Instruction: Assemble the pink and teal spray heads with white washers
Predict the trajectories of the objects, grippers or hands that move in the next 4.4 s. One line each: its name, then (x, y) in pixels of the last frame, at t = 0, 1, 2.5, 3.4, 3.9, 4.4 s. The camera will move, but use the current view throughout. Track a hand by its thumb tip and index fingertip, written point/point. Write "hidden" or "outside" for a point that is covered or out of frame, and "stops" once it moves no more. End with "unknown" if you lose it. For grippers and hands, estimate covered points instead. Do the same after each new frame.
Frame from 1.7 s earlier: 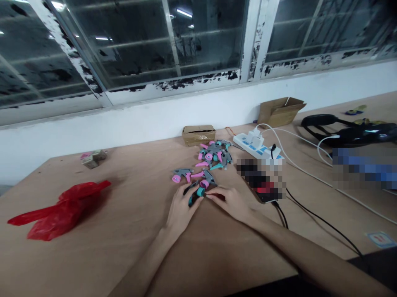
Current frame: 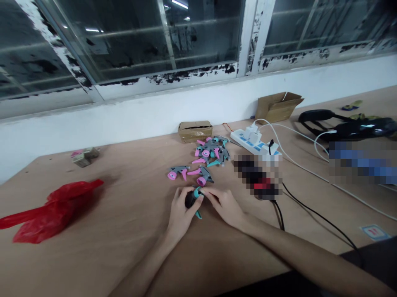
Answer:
teal and gray spray head: (194, 198) (193, 200) (198, 210) stops
left hand: (199, 197)/(197, 193) (199, 200)/(201, 195) (205, 213)/(206, 208) stops
right hand: (206, 193)/(198, 194) (206, 197)/(197, 198) (210, 206)/(200, 207) (209, 205)/(203, 206) (209, 207)/(204, 209) (210, 205)/(207, 206)

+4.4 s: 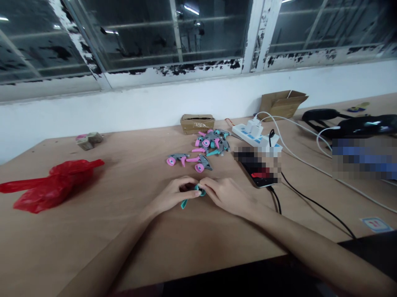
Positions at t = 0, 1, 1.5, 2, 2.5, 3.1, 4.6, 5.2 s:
teal and gray spray head: (194, 192) (193, 193) (192, 191) (191, 192) (191, 191) (193, 193) (190, 202) (187, 202)
left hand: (201, 192)/(202, 191) (199, 191)/(201, 189) (199, 192)/(201, 190) (199, 194)/(201, 194) (197, 194)/(200, 192) (198, 195)/(200, 193) (194, 203)/(199, 204) (184, 173)/(201, 205)
right hand: (205, 187)/(202, 188) (206, 189)/(196, 190) (206, 189)/(196, 190) (203, 191)/(196, 191) (204, 190)/(195, 190) (203, 189)/(194, 190) (203, 200)/(195, 203) (198, 207)/(195, 194)

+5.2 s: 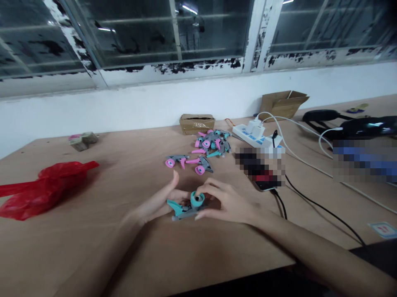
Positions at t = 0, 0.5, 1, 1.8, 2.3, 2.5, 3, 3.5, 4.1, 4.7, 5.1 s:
teal and gray spray head: (187, 208) (191, 194) (193, 194) (194, 197) (196, 198) (196, 197) (197, 197) (195, 197) (192, 192) (178, 180) (178, 180)
white washer: (197, 198) (202, 188) (200, 193) (202, 196) (205, 199) (204, 196) (205, 198) (205, 197) (207, 188) (211, 183) (209, 183)
left hand: (184, 176)/(202, 211) (194, 209)/(200, 176) (201, 203)/(205, 192) (203, 205)/(208, 200) (204, 207)/(208, 203) (204, 205)/(207, 205) (205, 206)/(207, 204) (204, 205)/(207, 203) (199, 197)/(203, 190) (182, 180)/(182, 170) (185, 180)/(181, 174)
right hand: (199, 214)/(196, 199) (203, 199)/(201, 191) (206, 200)/(199, 193) (204, 207)/(202, 198) (205, 209)/(202, 199) (206, 205)/(203, 196) (207, 206)/(205, 197) (206, 206)/(205, 200) (211, 187)/(211, 189) (212, 181)/(216, 183) (211, 181)/(212, 183)

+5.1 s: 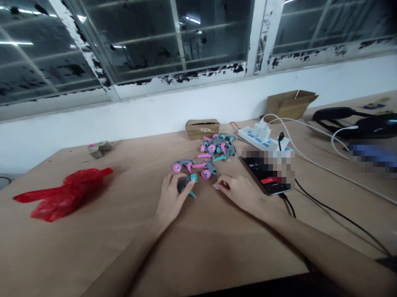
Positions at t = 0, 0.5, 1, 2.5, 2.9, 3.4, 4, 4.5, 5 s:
teal and gray spray head: (185, 183) (185, 182) (185, 182) (200, 186) (212, 193) (212, 194) (210, 192) (211, 195) (212, 196)
white washer: (216, 186) (220, 185) hidden (219, 187) (219, 185) (219, 182) (222, 178) (216, 190) (216, 191)
pink and gray spray head: (207, 169) (213, 169) (221, 189) (235, 172) stops
left hand: (192, 183)/(189, 177) (213, 175)/(212, 168) (225, 204)/(218, 194) (206, 188)/(204, 179) (216, 196)/(213, 185) (217, 198)/(213, 186) (215, 195)/(211, 185) (217, 197)/(213, 186) (218, 198)/(214, 188)
right hand: (219, 184)/(220, 186) (225, 170)/(222, 173) (218, 174)/(215, 186) (221, 187)/(220, 185) (221, 189)/(221, 189) (220, 188)/(220, 180) (222, 181)/(216, 177) (219, 188)/(213, 188) (217, 187)/(216, 183)

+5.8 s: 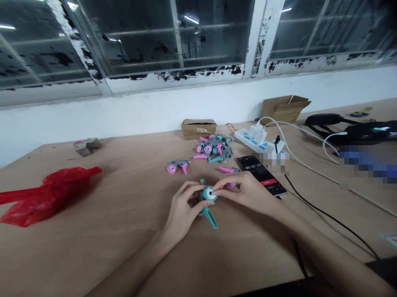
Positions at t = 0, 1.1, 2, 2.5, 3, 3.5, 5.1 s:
teal and gray spray head: (206, 198) (205, 198) (200, 192) (201, 194) (139, 172) (143, 178) (143, 178)
pink and gray spray head: (178, 166) (178, 166) (178, 166) (178, 166) (178, 166) (178, 167) (197, 162)
left hand: (212, 202)/(209, 192) (209, 200)/(209, 191) (202, 193)/(201, 183) (201, 195)/(204, 185) (148, 168)/(142, 164) (173, 172)/(170, 165) (195, 187)/(195, 182)
right hand: (216, 194)/(212, 194) (215, 196)/(213, 194) (214, 194)/(209, 189) (213, 193)/(212, 192) (217, 185)/(215, 182) (225, 177)/(226, 167) unknown

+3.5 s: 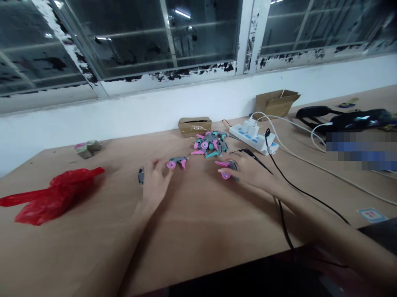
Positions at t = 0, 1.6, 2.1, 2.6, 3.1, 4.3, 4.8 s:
pink and gray spray head: (228, 169) (220, 163) stops
pink and gray spray head: (177, 163) (194, 158) stops
teal and gray spray head: hidden hidden (214, 184) (215, 191) (218, 192) stops
left hand: (172, 168)/(169, 161) (193, 180)/(193, 175) (204, 191)/(204, 185) (208, 196)/(209, 188) (210, 198)/(213, 190) (215, 198)/(213, 191) (215, 198)/(214, 191)

